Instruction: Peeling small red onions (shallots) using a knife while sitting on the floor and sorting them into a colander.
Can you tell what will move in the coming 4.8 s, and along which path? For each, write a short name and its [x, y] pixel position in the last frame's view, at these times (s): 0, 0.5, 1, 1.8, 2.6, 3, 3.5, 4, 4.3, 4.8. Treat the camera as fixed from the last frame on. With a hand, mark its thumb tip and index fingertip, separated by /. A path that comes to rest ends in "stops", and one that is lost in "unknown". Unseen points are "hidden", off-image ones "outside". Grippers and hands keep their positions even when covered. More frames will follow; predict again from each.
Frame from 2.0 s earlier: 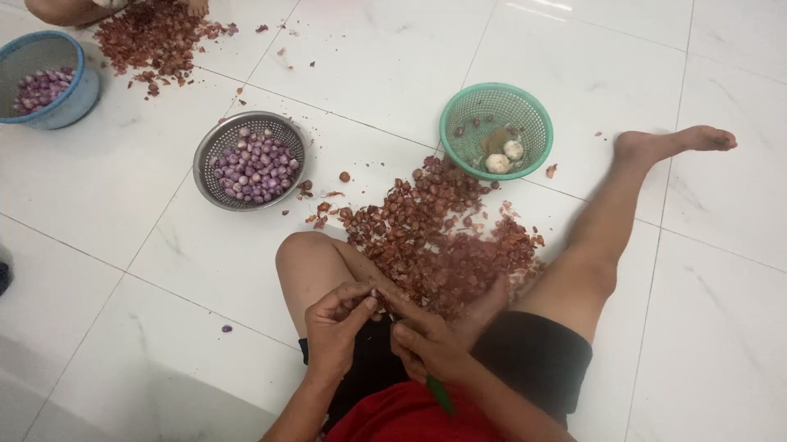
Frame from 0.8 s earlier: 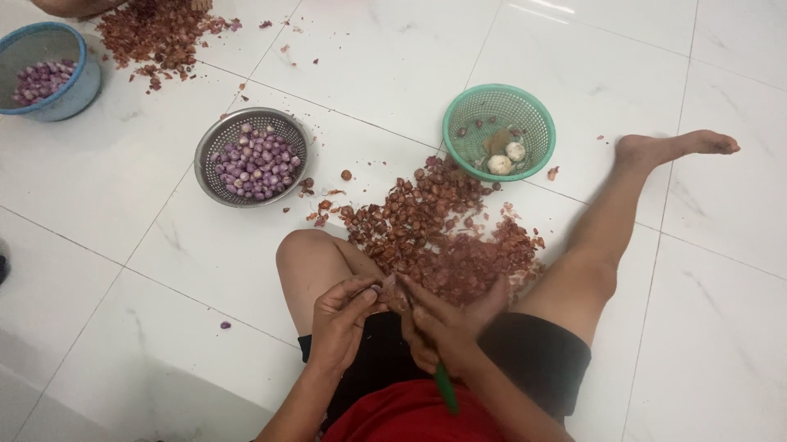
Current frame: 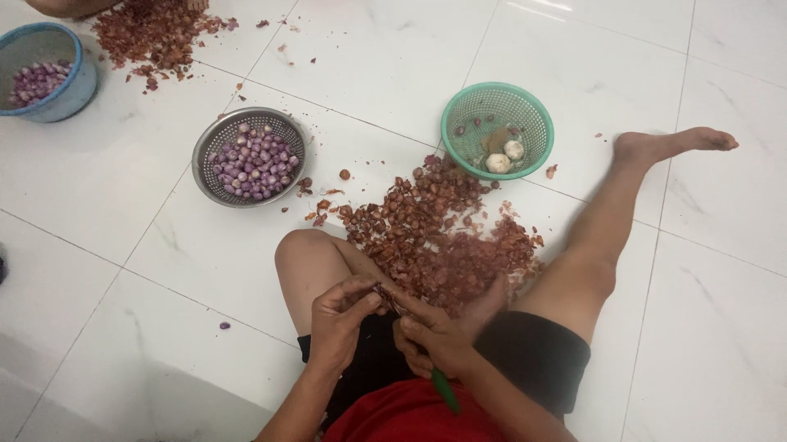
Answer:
green-handled knife: [440, 383] [440, 376] [442, 348] [450, 329] [442, 347] [442, 366] [440, 362] [447, 369] [447, 370] [440, 365]
small shallot: [378, 291] [376, 285] [360, 261] hidden hidden hidden hidden hidden hidden hidden
round shallot: [344, 174] [344, 174] [344, 174] [342, 163] [393, 258] [393, 271] stops
left hand: [375, 300]/[374, 283] [371, 295]/[373, 278] [361, 269]/[360, 257] [344, 178]/[347, 174] [395, 273]/[391, 250] [395, 289]/[389, 267] [394, 288]/[390, 268] [397, 289]/[391, 265] [394, 290]/[388, 271] [395, 291]/[389, 271]
right hand: [404, 321]/[386, 288] [402, 311]/[389, 276] [414, 285]/[411, 255] [434, 271]/[434, 263] [416, 287]/[405, 254] [409, 303]/[403, 266] [420, 291]/[409, 272] [413, 308]/[406, 264] [411, 306]/[402, 267] [414, 296]/[403, 269]

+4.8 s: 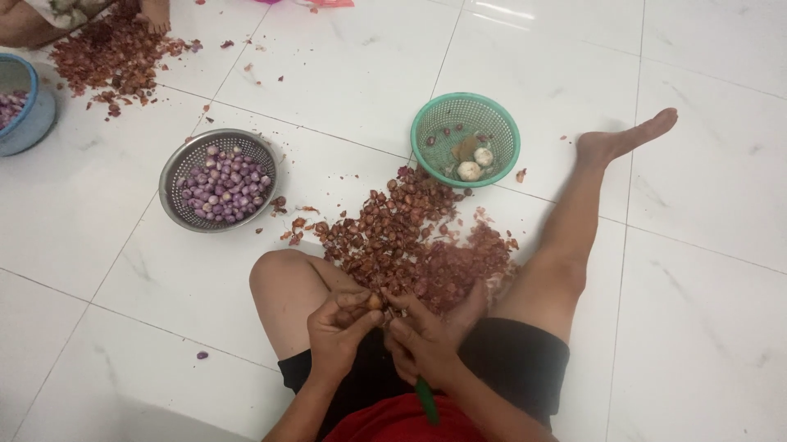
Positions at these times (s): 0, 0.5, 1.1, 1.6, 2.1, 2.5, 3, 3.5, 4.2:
green-handled knife: [424, 392] [433, 386] [423, 397] [432, 381] [442, 399] [448, 400] [443, 405] [437, 392] [442, 400]
left hand: [376, 318]/[368, 298] [363, 306]/[362, 281] [377, 315]/[373, 288] [384, 323]/[385, 295] [377, 319]/[376, 288] [374, 321]/[370, 291] stops
right hand: [395, 323]/[383, 295] [409, 311]/[399, 278] [390, 334]/[383, 290] [420, 305]/[404, 282] [402, 342]/[386, 299] [411, 332]/[387, 303] [393, 350]/[383, 305] [407, 327]/[394, 287] [400, 347]/[387, 299]

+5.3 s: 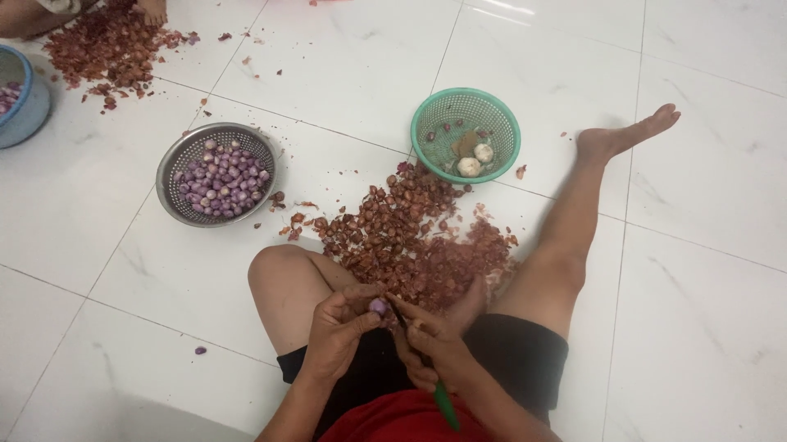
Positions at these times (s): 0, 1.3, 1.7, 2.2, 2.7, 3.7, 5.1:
right hand: [411, 327]/[388, 299] [414, 332]/[391, 285] [416, 310]/[405, 278] [402, 335]/[387, 295] [409, 325]/[404, 280] [406, 325]/[395, 289] [415, 322]/[400, 288]

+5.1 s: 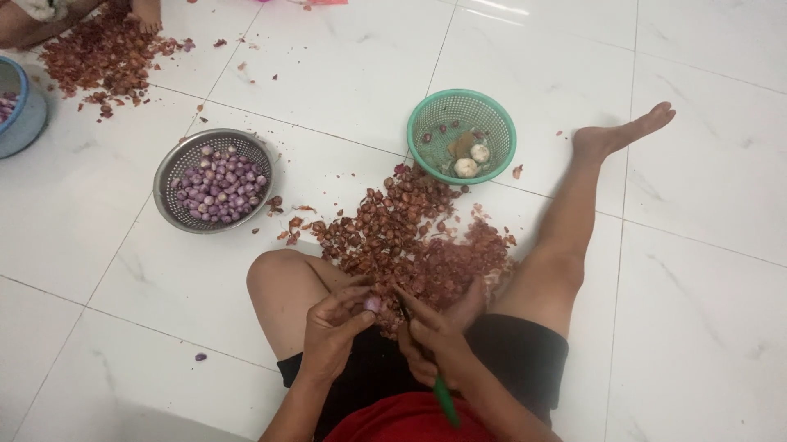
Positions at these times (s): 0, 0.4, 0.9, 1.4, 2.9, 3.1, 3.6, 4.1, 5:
right hand: [411, 322]/[396, 289] [408, 325]/[386, 299] [395, 344]/[380, 290] [403, 327]/[386, 297] [398, 336]/[380, 293] [405, 323]/[394, 287] [400, 341]/[381, 296] [395, 341]/[383, 297] [394, 338]/[383, 292]

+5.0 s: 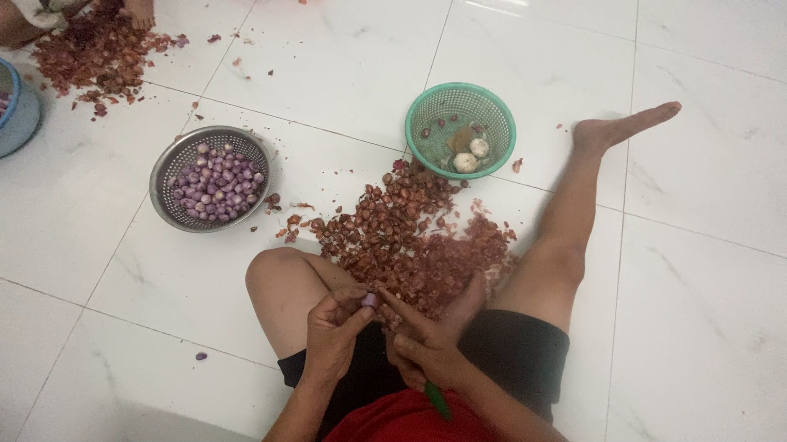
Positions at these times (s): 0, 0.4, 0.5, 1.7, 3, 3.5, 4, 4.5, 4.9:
green-handled knife: [433, 393] [430, 392] [428, 393] [431, 393] [429, 355] [422, 341] [424, 346] [439, 390] [442, 409]
dark shallot: [273, 199] [273, 199] [273, 199] [273, 199] [273, 199] [283, 197] [304, 221] [369, 293] [372, 312]
left hand: [369, 312]/[366, 294] [369, 315]/[362, 297] [368, 316]/[362, 298] [367, 314]/[362, 291] [227, 198]/[228, 196] [290, 216]/[284, 199] [322, 228]/[317, 211] [373, 307]/[367, 287] [375, 326]/[373, 307]
right hand: [393, 336]/[382, 291] [391, 335]/[382, 289] [387, 339]/[379, 292] [396, 335]/[390, 288] [405, 294]/[421, 264] [399, 287]/[403, 266] [399, 290]/[400, 262] [393, 334]/[381, 286] [396, 351]/[379, 302]

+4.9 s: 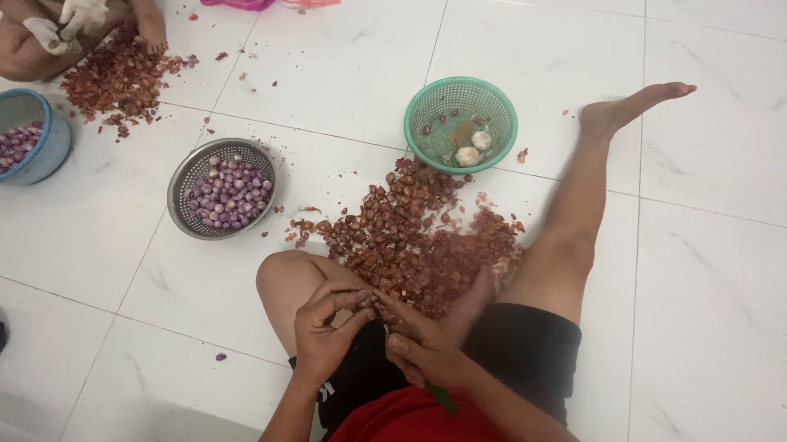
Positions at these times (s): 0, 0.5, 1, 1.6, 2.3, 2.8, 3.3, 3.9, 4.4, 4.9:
left hand: [372, 315]/[368, 296] [372, 316]/[370, 304] [358, 303]/[360, 279] [374, 313]/[368, 297] [377, 315]/[369, 304] [380, 318]/[377, 291] [369, 312]/[371, 301] [375, 309]/[379, 301] [379, 314]/[379, 297] [379, 321]/[374, 302]
right hand: [390, 338]/[377, 291] [390, 336]/[375, 295] [409, 315]/[397, 277] [405, 329]/[384, 291] [397, 335]/[384, 298] [410, 316]/[401, 277] [411, 314]/[394, 279] [414, 317]/[393, 291] [398, 333]/[382, 290] [392, 334]/[378, 292]

